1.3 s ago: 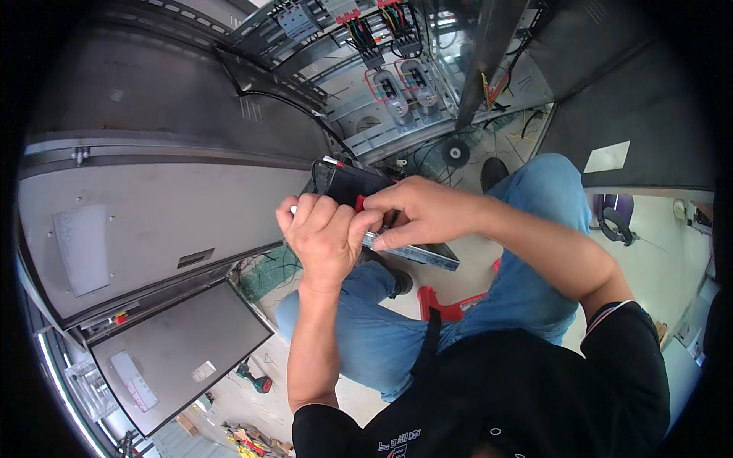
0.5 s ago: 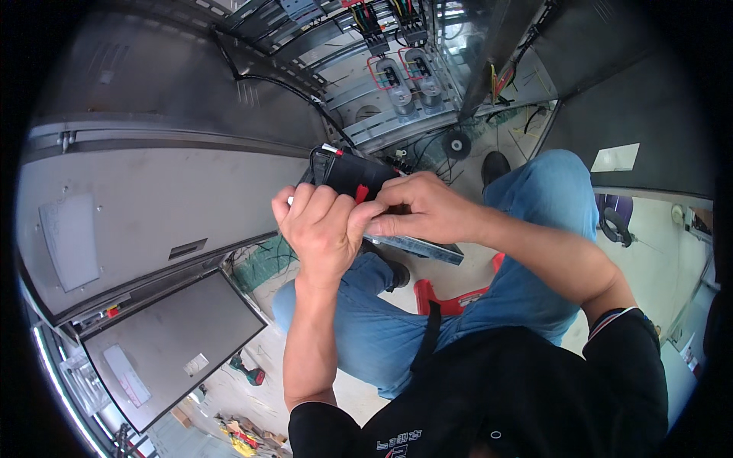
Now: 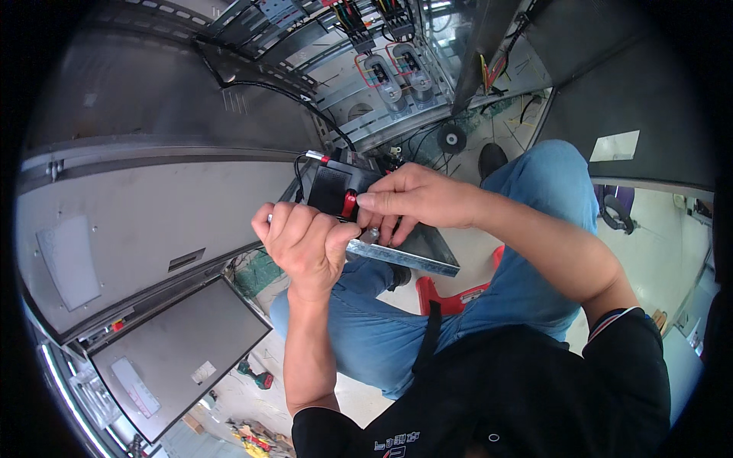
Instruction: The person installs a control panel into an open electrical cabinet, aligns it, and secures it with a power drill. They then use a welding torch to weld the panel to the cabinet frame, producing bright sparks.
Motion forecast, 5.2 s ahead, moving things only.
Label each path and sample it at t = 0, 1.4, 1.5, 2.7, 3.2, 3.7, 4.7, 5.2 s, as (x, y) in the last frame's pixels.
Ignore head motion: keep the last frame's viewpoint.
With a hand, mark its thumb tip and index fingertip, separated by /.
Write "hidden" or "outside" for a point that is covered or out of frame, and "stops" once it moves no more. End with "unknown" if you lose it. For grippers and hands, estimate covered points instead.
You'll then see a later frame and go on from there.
metal control panel with meters and red switch: (360, 215) (384, 158) (388, 154) (394, 141) (387, 154) (386, 160) (390, 163) (391, 158)
left hand: (360, 221)/(334, 230) (407, 187)/(375, 161) (405, 184)/(375, 161) (418, 152)/(379, 146) (416, 170)/(368, 164) (402, 185)/(371, 168) (404, 187)/(377, 172) (404, 186)/(377, 170)
right hand: (360, 200)/(369, 229) (402, 164)/(416, 160) (402, 163)/(418, 160) (406, 131)/(432, 131) (404, 152)/(398, 141) (397, 160)/(395, 152) (397, 162)/(402, 157) (385, 146)/(415, 150)

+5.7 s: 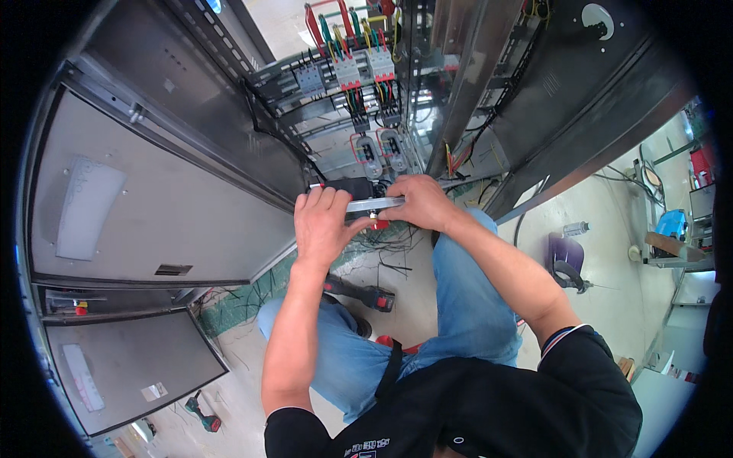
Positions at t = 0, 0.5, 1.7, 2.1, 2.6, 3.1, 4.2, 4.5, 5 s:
metal control panel with meters and red switch: (361, 202) (356, 179) (336, 49) (322, 36) (295, 21) (293, 13) (295, 11) (288, 15) (286, 11)
left hand: (365, 221)/(347, 201) (309, 200)/(322, 213) (220, 124)/(246, 98) (213, 121)/(238, 89) (194, 120)/(215, 90) (186, 130)/(207, 87) (192, 127)/(214, 81) (191, 128)/(208, 86) (187, 127)/(218, 75)
right hand: (386, 217)/(395, 201) (402, 169)/(413, 157) (479, 103)/(472, 96) (408, 88)/(382, 83) (362, 78)/(342, 71) (356, 68)/(341, 63) (364, 58)/(349, 49) (366, 56)/(350, 45) (373, 50)/(350, 40)

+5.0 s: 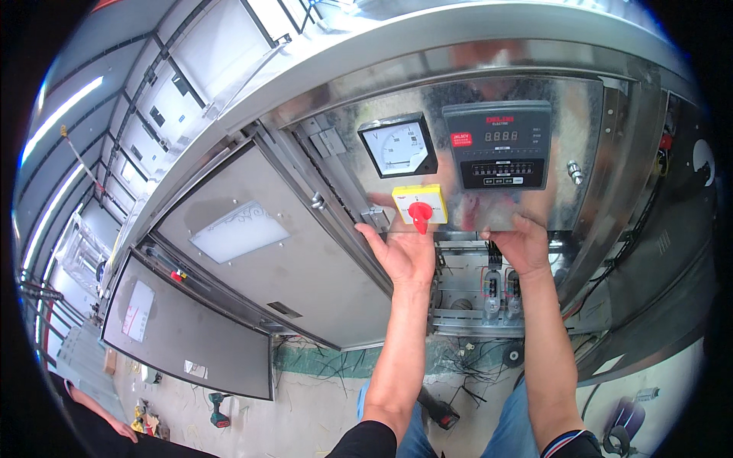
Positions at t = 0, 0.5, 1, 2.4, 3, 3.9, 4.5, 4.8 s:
left hand: (355, 229)/(389, 190) (346, 236)/(381, 189) (344, 238)/(393, 193) (357, 231)/(381, 202) (355, 229)/(378, 200) (348, 251)/(380, 201) (348, 240)/(375, 202) (346, 241)/(372, 202)
right hand: (518, 215)/(502, 200) (515, 221)/(505, 210) (514, 219)/(500, 214) (510, 232)/(494, 220) (502, 229)/(488, 219) (512, 227)/(501, 211) (511, 231)/(498, 211) (514, 236)/(497, 207)

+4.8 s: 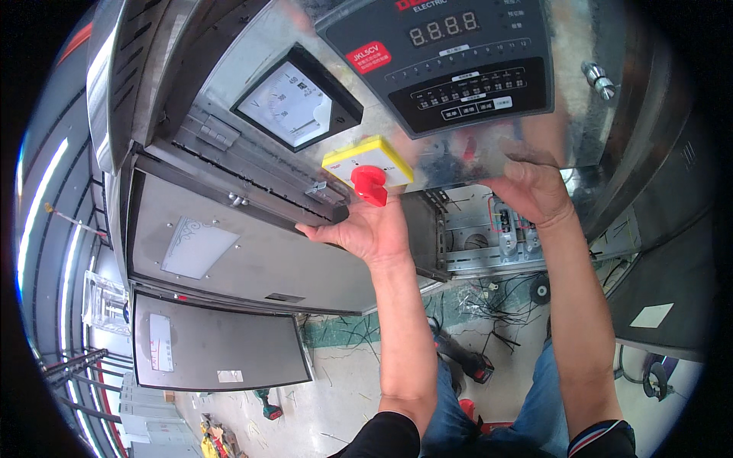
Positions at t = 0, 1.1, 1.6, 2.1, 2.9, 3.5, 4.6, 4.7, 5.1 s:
metal control panel with meters and red switch: (395, 87) (399, 87) (399, 95) (402, 89) (410, 88) (404, 88) (415, 86) (417, 90) (409, 92)
right hand: (515, 169)/(483, 131) (518, 173)/(500, 132) (518, 169)/(480, 136) (518, 160)/(490, 138) (518, 164)/(496, 136) (499, 156)/(471, 142) (526, 152)/(489, 129) (523, 154)/(491, 128) (502, 172)/(469, 138)

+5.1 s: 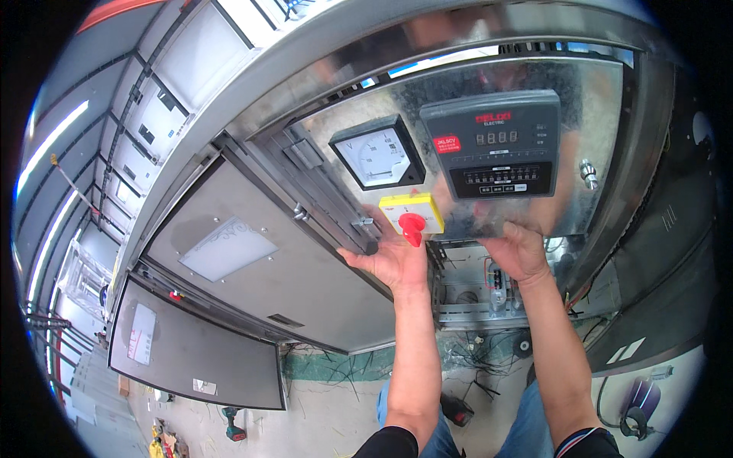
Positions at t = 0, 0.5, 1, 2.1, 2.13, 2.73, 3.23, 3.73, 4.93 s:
metal control panel with meters and red switch: (451, 160) (461, 158) (459, 157) (460, 155) (461, 155) (466, 155) (457, 152) (455, 143) (456, 152)
right hand: (510, 229)/(488, 202) (510, 225)/(495, 202) (508, 226)/(493, 201) (511, 228)/(491, 201) (511, 228)/(491, 201) (518, 225)/(496, 201) (500, 221)/(485, 206) (498, 218)/(481, 199) (515, 208)/(493, 185)

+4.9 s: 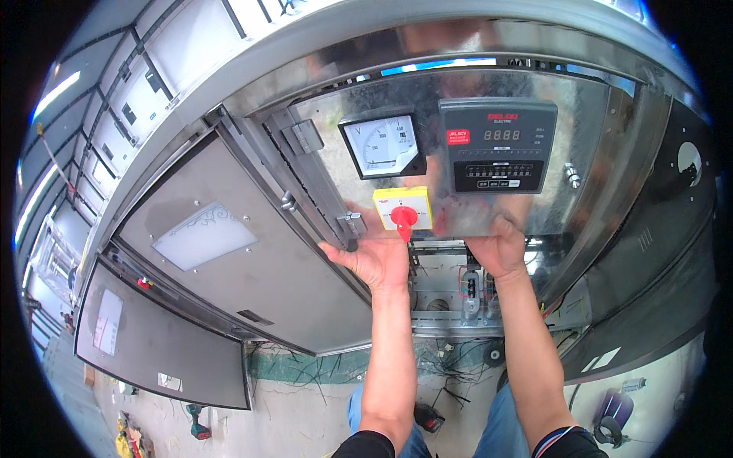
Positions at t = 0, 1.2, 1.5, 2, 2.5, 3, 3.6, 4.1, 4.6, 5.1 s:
left hand: (321, 246)/(337, 203) (364, 124)/(334, 76) (379, 122)/(333, 80) (378, 126)/(336, 76) (384, 119)/(335, 85) (380, 120)/(332, 88) (388, 120)/(342, 86) (384, 123)/(347, 74) (424, 139)/(378, 73) (389, 134)/(367, 66)
right hand: (502, 216)/(480, 193) (498, 220)/(487, 193) (497, 217)/(485, 189) (508, 213)/(495, 195) (515, 210)/(487, 182) (450, 220)/(413, 201) (400, 227)/(381, 206) (407, 227)/(384, 207) (408, 228)/(385, 208) (396, 225)/(375, 207)

